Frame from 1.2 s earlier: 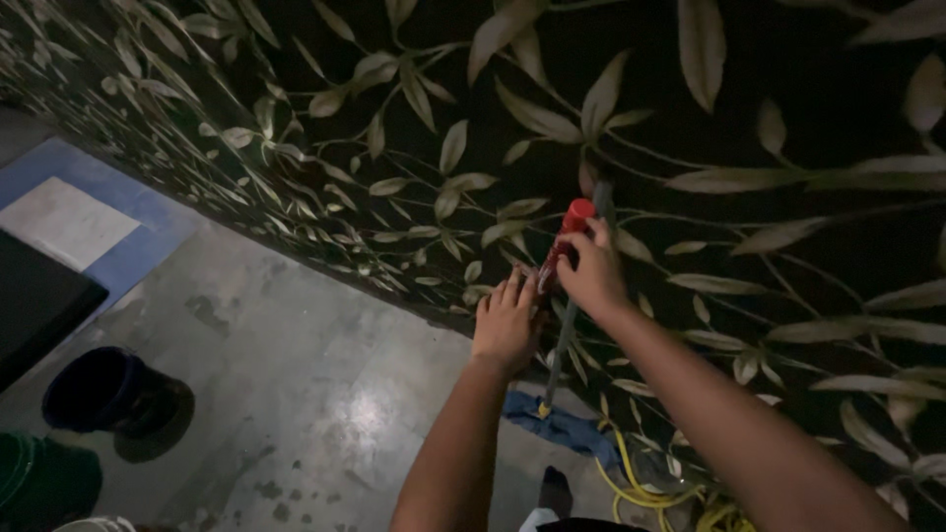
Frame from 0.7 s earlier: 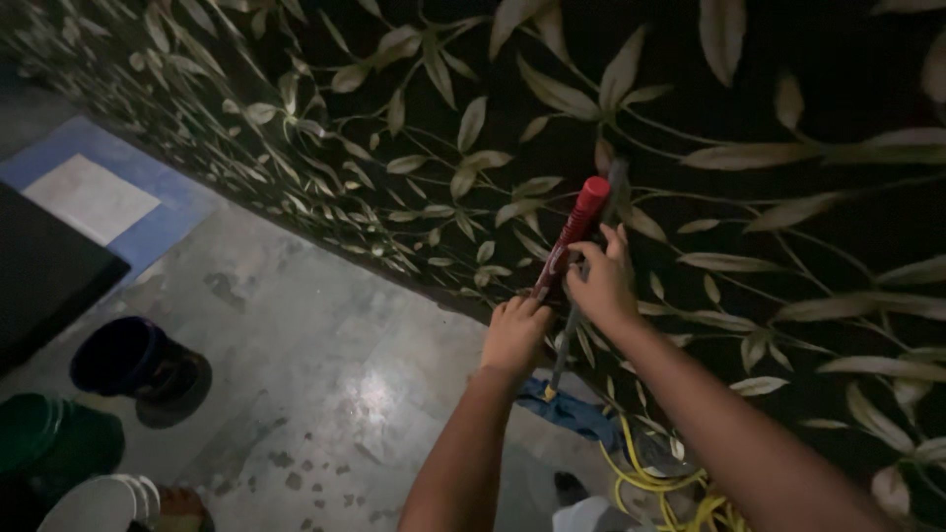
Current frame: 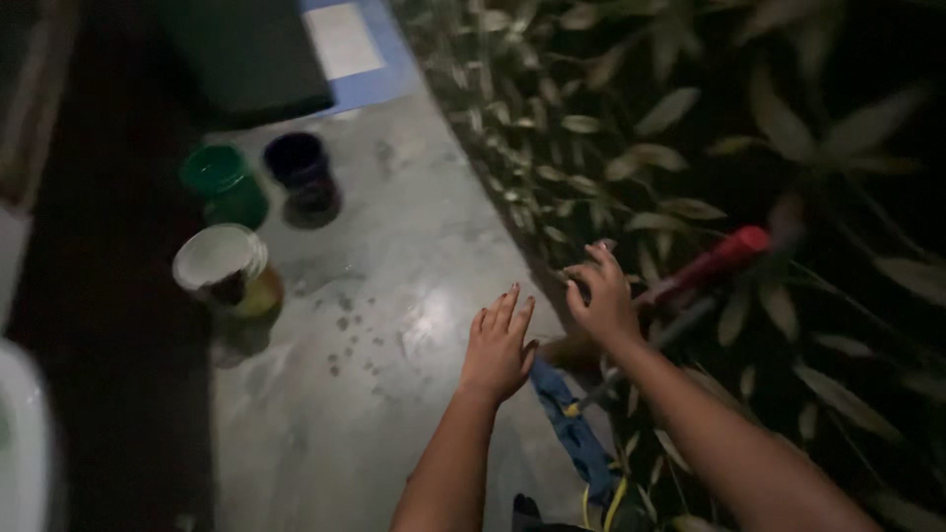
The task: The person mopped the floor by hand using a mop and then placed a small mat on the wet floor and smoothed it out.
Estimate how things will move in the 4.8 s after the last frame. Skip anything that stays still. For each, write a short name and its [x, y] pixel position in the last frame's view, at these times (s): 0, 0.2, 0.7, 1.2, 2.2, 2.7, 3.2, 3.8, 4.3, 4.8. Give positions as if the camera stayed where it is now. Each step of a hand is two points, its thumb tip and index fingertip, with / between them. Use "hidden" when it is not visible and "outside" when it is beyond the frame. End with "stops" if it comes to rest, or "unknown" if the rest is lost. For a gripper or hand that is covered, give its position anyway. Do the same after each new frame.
left hand: [533, 347]/[529, 300] [489, 366]/[472, 320] [243, 450]/[186, 426] outside/[40, 526] outside outside outside outside outside outside
right hand: [572, 284]/[572, 271] [531, 302]/[528, 288] [310, 375]/[294, 359] outside outside outside outside outside outside outside

